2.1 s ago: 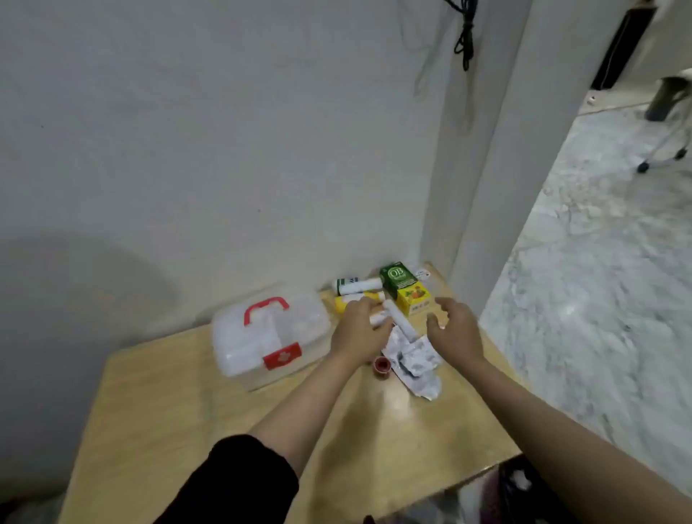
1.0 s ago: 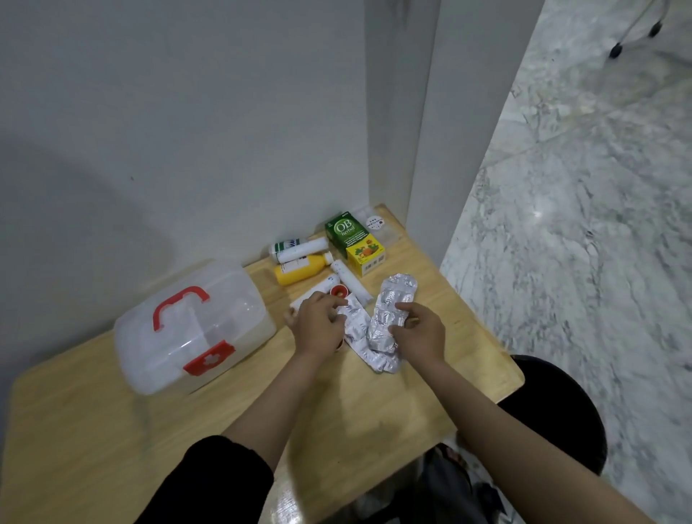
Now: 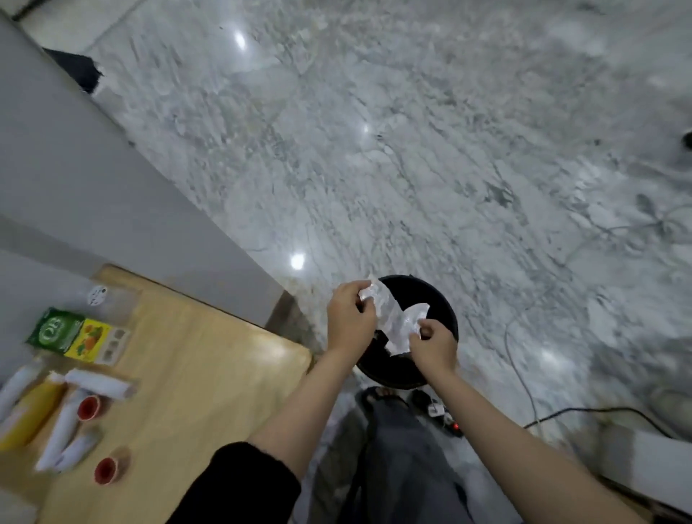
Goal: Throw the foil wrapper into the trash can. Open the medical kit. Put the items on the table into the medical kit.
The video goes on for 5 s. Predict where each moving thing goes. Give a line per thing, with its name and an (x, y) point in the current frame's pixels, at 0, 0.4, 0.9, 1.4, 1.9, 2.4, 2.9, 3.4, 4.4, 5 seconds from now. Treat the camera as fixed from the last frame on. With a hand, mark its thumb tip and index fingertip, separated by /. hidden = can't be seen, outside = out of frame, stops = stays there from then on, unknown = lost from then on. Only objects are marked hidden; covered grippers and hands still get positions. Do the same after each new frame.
green and yellow medicine box: (79, 337) (79, 337) (79, 337) (79, 337) (79, 337) (79, 337) (79, 337) (79, 337) hidden (62, 366)
left hand: (368, 297)/(369, 282) (399, 314)/(386, 298) (313, 309)/(301, 287) outside outside outside outside outside outside outside
right hand: (415, 334)/(418, 322) (436, 332)/(438, 324) (345, 300)/(343, 290) outside outside outside outside outside outside (30, 394)/(22, 377)

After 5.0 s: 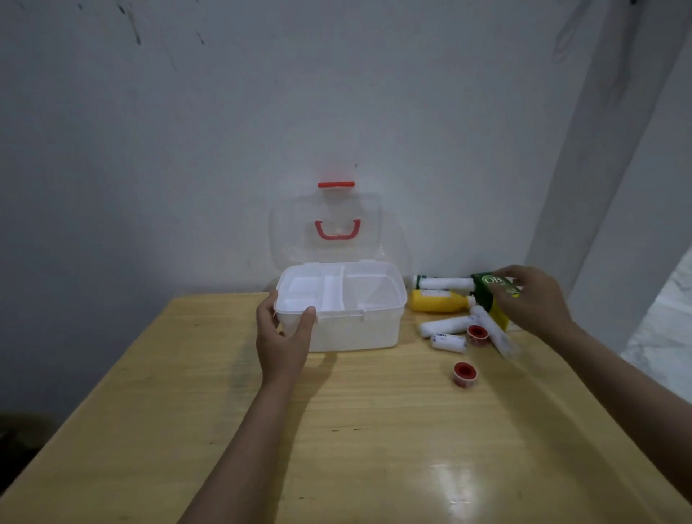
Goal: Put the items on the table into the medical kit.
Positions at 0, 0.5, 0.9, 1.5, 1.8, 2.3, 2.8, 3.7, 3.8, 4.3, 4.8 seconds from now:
green and yellow medicine box: (496, 295) (507, 293) (441, 259) (362, 291) (356, 298) stops
flat clear plastic case: (531, 296) (531, 296) (531, 296) (531, 296) (531, 296) (531, 296) (524, 296) (415, 270) (390, 281) (367, 295) (376, 296)
left hand: (310, 310)/(280, 293) (310, 310)/(280, 294) (311, 308)/(280, 293) (313, 305)/(280, 277) (314, 299)/(287, 272) (317, 301)/(290, 274) (315, 303)/(287, 272) stops
right hand: (495, 285)/(495, 276) (516, 315)/(521, 302) (481, 267)/(477, 247) (375, 289)/(366, 281) (371, 298)/(363, 295) (375, 264)/(373, 260) (525, 316)/(536, 301) (435, 265)/(437, 251) (409, 272)/(412, 259) (369, 286)/(367, 275) (364, 274)/(364, 265)

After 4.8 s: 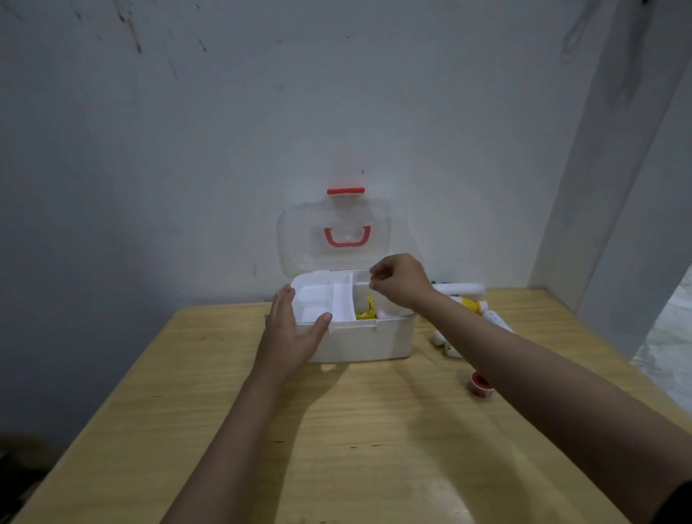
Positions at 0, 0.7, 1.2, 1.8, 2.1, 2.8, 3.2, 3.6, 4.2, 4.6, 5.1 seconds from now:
long wrapped gauze roll: (500, 324) (509, 334) (497, 299) (339, 297) stops
long white gauze roll: (458, 288) (458, 288) (458, 288) (458, 288) (458, 288) (454, 288) (465, 315) (450, 319) stops
long white gauze roll: (440, 338) (440, 338) (440, 338) (440, 338) (440, 338) (440, 338) (440, 338) (440, 338) (460, 333) (458, 331) (453, 333)
right hand: (374, 282)/(373, 273) (513, 337)/(515, 330) (507, 302)/(503, 297) (338, 289)/(343, 297) (366, 275)/(366, 284) (477, 287)/(474, 281) (495, 305)/(490, 302) (473, 327)/(472, 316) (458, 336)/(461, 319) (454, 339)/(450, 311) (456, 342)/(456, 323)

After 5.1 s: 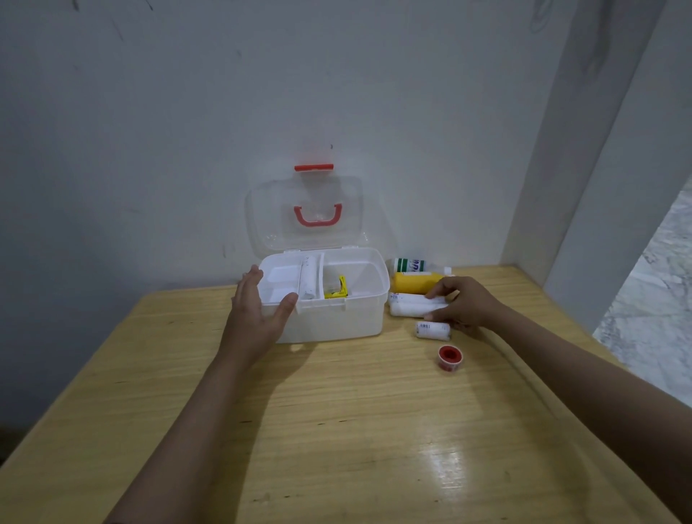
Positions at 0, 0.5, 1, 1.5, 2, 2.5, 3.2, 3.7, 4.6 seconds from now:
long white gauze roll: (417, 299) (417, 297) (426, 280) (365, 253) (344, 263) stops
long white gauze roll: (418, 309) (418, 309) (423, 294) (359, 266) stops
yellow bottle with white cap: (418, 282) (418, 282) (418, 282) (418, 282) (418, 282) (418, 282) (430, 279) (387, 248) (364, 280)
right hand: (426, 319)/(428, 301) (431, 316)/(429, 299) (442, 298)/(439, 277) (389, 257)/(371, 242) (368, 262)/(359, 235) (452, 292)/(452, 273) (447, 269)/(451, 266) (409, 226)/(408, 220) (434, 253)/(437, 246)

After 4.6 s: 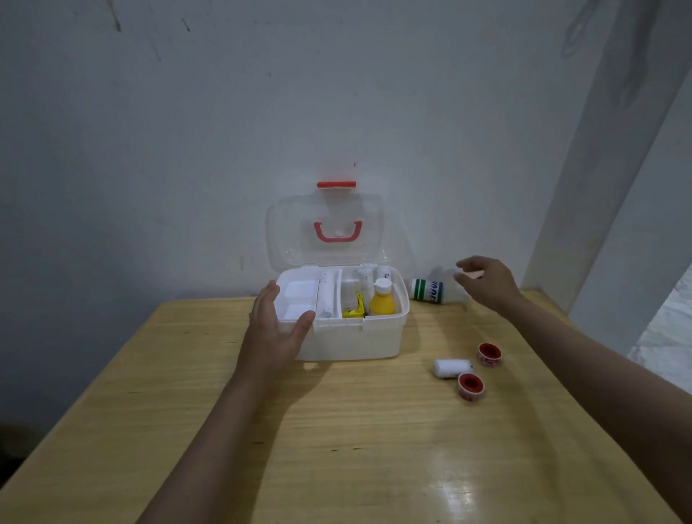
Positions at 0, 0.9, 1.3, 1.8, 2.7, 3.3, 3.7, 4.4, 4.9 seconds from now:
white bottle with green label: (435, 291) (466, 293) (393, 265) (360, 303) stops
red and white tape roll: (489, 354) (489, 354) (489, 354) (489, 359) (489, 366) (489, 380) (456, 341) (300, 278) (304, 282)
red and white tape roll: (470, 386) (470, 386) (470, 386) (470, 386) (470, 386) (470, 388) (434, 343) (283, 286) (286, 290)
left hand: (309, 311)/(278, 280) (308, 311)/(277, 280) (309, 311)/(277, 280) (309, 312)/(275, 280) (308, 311)/(275, 282) (308, 312)/(276, 284) (310, 312)/(277, 283) (294, 307)/(275, 283) (295, 313)/(274, 286)
right hand: (455, 274)/(457, 266) (470, 256)/(469, 249) (417, 227)/(418, 220) (361, 298)/(362, 292) (489, 382)/(486, 373) (468, 401)/(468, 389) (435, 356)/(438, 345) (278, 291)/(287, 284) (385, 279)/(381, 275)

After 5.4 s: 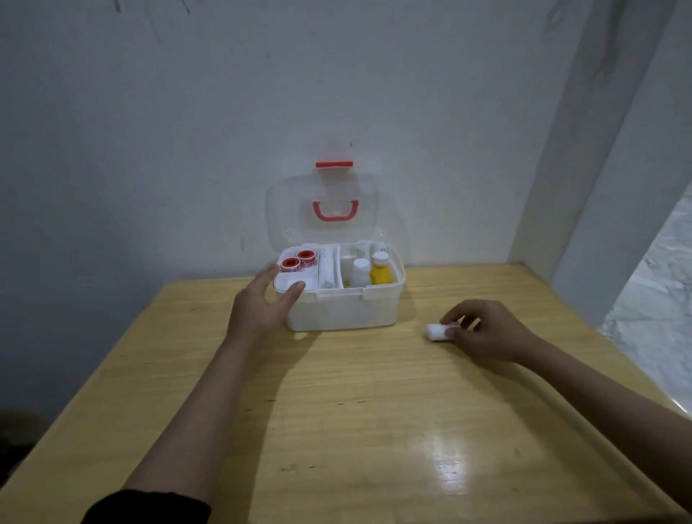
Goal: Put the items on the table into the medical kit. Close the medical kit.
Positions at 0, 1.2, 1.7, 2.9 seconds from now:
short white bandage roll: (441, 332) (295, 279) (295, 279) hidden
left hand: (300, 283)/(276, 262) (297, 285)/(282, 262) (299, 284)/(283, 260) (306, 273)/(305, 253)
right hand: (447, 332)/(442, 328) (344, 208)/(344, 188) (349, 203)/(365, 183) (345, 287)/(346, 248)

